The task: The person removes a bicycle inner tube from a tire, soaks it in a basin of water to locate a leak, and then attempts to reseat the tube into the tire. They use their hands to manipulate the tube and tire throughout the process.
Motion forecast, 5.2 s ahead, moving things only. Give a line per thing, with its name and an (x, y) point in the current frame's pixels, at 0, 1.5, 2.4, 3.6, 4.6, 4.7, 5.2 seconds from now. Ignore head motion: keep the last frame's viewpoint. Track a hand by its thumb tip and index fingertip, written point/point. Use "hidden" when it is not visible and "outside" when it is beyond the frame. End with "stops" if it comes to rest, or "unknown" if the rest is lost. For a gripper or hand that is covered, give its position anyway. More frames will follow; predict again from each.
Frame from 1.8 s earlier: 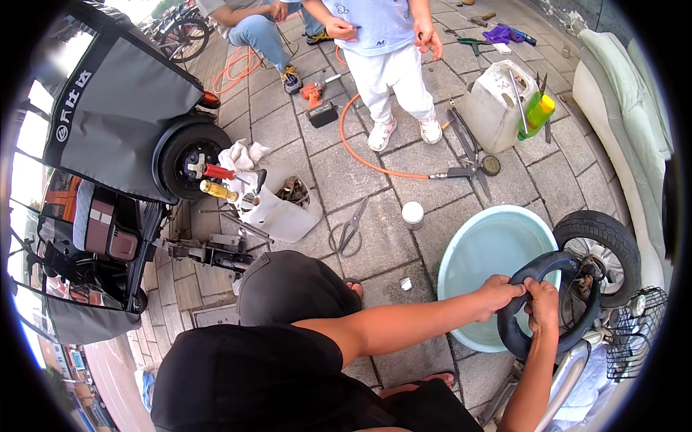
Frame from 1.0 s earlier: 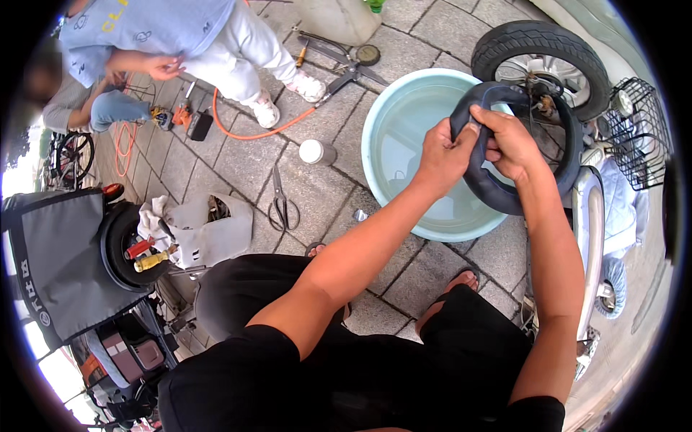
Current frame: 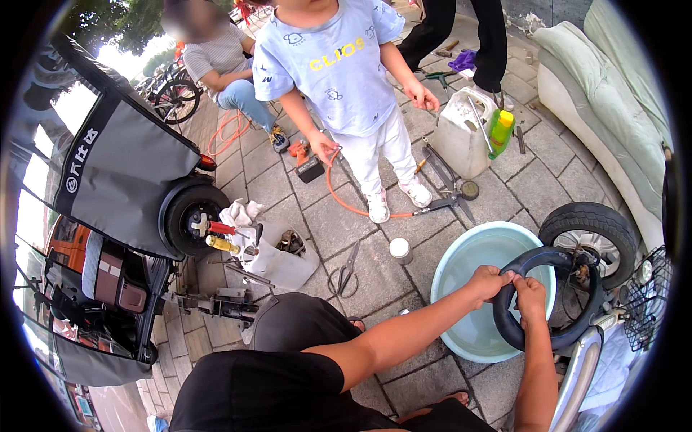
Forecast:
black rubber inner tube: (506, 311) (505, 296) (510, 291) (511, 311) (503, 304) (501, 304) (501, 298)
left hand: (514, 272)/(511, 283) (517, 264)/(514, 273) (524, 253)/(522, 270) (523, 261)/(523, 273) (518, 271)/(515, 283) (516, 277)/(513, 283) (516, 271)/(516, 275)
right hand: (518, 275)/(516, 289) (524, 267)/(522, 280) (530, 261)/(525, 276) (528, 269)/(527, 279) (523, 267)/(519, 279) (521, 269)/(517, 279) (519, 265)/(517, 273)

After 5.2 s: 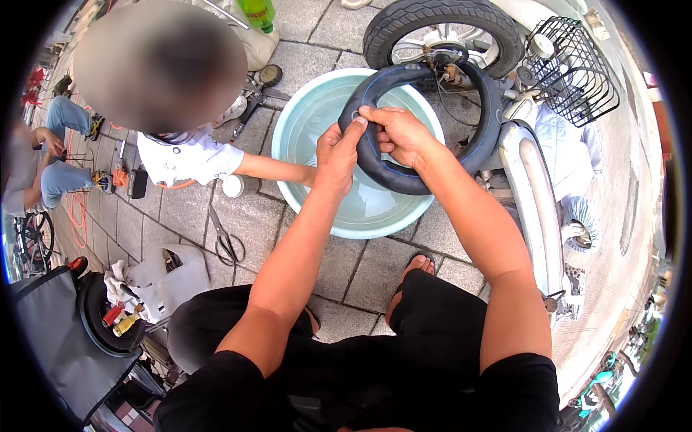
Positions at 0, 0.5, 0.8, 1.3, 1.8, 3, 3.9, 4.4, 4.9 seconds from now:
black rubber inner tube: (369, 154) (370, 151) (371, 157) (367, 148) (379, 172) (373, 163) (374, 163) (370, 150) (373, 156)
left hand: (361, 118)/(367, 121) (365, 120)/(371, 121) (368, 128)/(369, 127) (343, 117)/(367, 121) (369, 142)/(375, 145) (362, 134)/(367, 138) (368, 121)/(369, 133) (353, 109)/(365, 121) (356, 110)/(362, 130)
right hand: (363, 109)/(367, 118) (365, 111)/(371, 123) (364, 116)/(370, 127) (371, 97)/(378, 123) (372, 131)/(384, 143) (361, 119)/(375, 132) (369, 113)/(369, 124) (368, 106)/(372, 117) (372, 112)/(378, 121)

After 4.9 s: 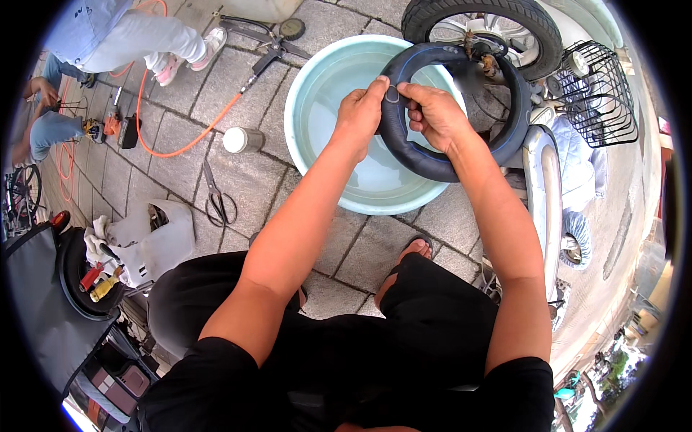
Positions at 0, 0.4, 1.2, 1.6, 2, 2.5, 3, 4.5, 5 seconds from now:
black rubber inner tube: (395, 131) (399, 136) (414, 133) (408, 125) (406, 135) (404, 130) (405, 127) (382, 125) (384, 125)
left hand: (385, 79)/(387, 101) (394, 93)/(386, 110) (397, 68)/(406, 78) (398, 62)/(401, 78) (395, 75)/(394, 92) (397, 80)/(400, 93) (394, 74)/(402, 85) (378, 79)/(380, 91) (380, 82)/(382, 98)
right hand: (401, 85)/(405, 95) (401, 92)/(408, 102) (419, 76)/(421, 83) (411, 65)/(410, 77) (405, 80)/(409, 97) (407, 85)/(415, 101) (408, 79)/(416, 94) (382, 91)/(390, 102) (385, 100)/(386, 108)

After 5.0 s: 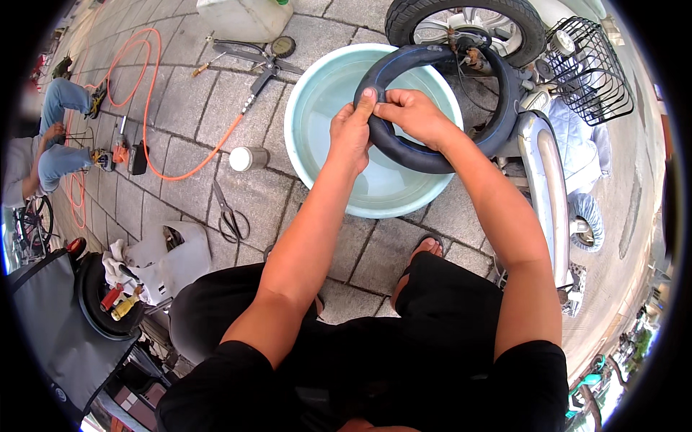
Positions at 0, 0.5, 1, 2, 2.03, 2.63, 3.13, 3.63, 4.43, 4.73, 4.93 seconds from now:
black rubber inner tube: (382, 132) (383, 139) (390, 144) (403, 152) (402, 151) (431, 165) (391, 144) stops
light blue plastic basin: (373, 131) (373, 131) (373, 131) (373, 131) (373, 131) (373, 131) (373, 131) (369, 139) (372, 141) (378, 168) (379, 195)
left hand: (370, 91)/(375, 106) (375, 102)/(354, 106) (387, 124)/(371, 109) (396, 135)/(380, 108) (396, 135)/(380, 108) (404, 136)/(382, 115) (297, 46)/(287, 41) (321, 67)/(317, 66) (307, 78)/(299, 78) (311, 109)/(302, 110) (320, 143)/(309, 145)
right hand: (376, 108)/(379, 115) (384, 108)/(392, 104) (377, 115)/(394, 117) (380, 113)/(393, 118) (379, 112)/(392, 118) (387, 107)/(399, 118) (358, 95)/(382, 101) (382, 240)/(402, 247) (407, 199)/(402, 190) (411, 227)/(405, 217) (414, 256)/(409, 241)

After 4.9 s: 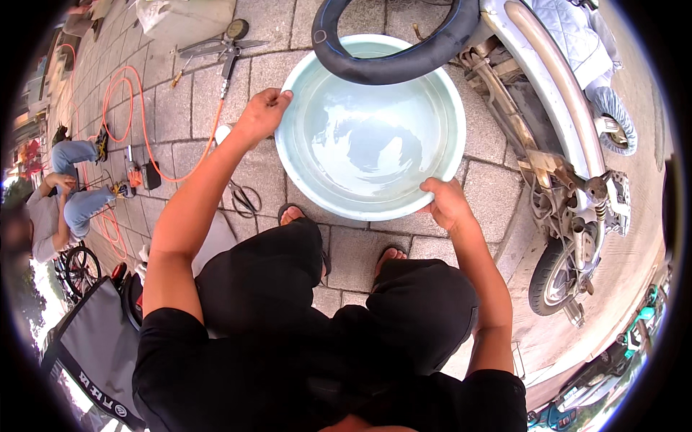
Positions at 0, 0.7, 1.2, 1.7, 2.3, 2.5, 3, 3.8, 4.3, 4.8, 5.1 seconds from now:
light blue plastic basin: (370, 127) (417, 194) (459, 248) (441, 295) (414, 335) (423, 349) (434, 362) hidden hidden hidden hidden
left hand: (289, 95)/(284, 102) (353, 164)/(358, 141) (432, 218)/(438, 209) (427, 256)/(437, 254) (403, 189)/(415, 184) (396, 190)/(407, 183) (375, 184)/(384, 170) (385, 155)/(392, 144) (351, 76)/(344, 85) (278, 49)/(280, 41) (289, 40)/(286, 29)
right hand: (423, 182)/(418, 169) (448, 253)/(447, 242) (466, 298)/(468, 289) (451, 334)/(454, 328) (391, 359)/(387, 357) (377, 360)/(372, 355) (371, 323)/(364, 317) (517, 255)/(508, 255) (388, 35)/(394, 26) (301, 47)/(310, 40) (322, 41)/(322, 33)

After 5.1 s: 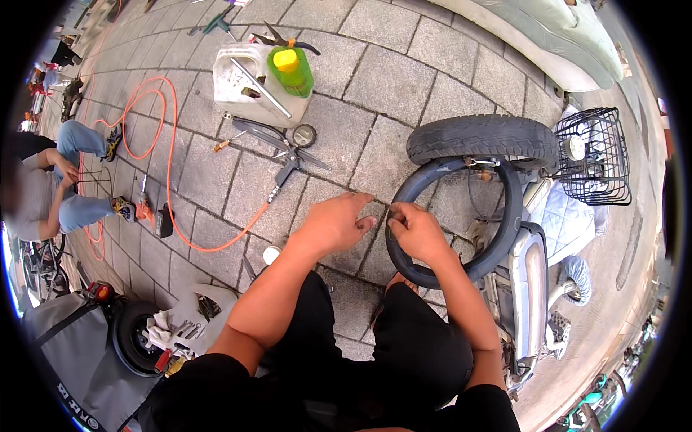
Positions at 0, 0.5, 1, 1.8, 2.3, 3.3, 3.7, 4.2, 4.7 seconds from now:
black rubber inner tube: (399, 260) (399, 260) (399, 260) (399, 260) (399, 260) (399, 260) (399, 260) (424, 276) (418, 270)
left hand: (373, 219)/(370, 196) (392, 256)/(389, 236) (456, 205)/(432, 200) (264, 39)/(256, 44) (269, 59)/(262, 62) (530, 156)/(488, 124) (429, 322)/(432, 329) (453, 268)/(467, 278) (464, 265)/(461, 262)
right hand: (394, 220)/(394, 206) (458, 256)/(457, 249) (544, 319)/(538, 303) outside outside (535, 131)/(515, 150) (475, 316)/(471, 315) (482, 287)/(475, 286) (482, 229)/(474, 232)

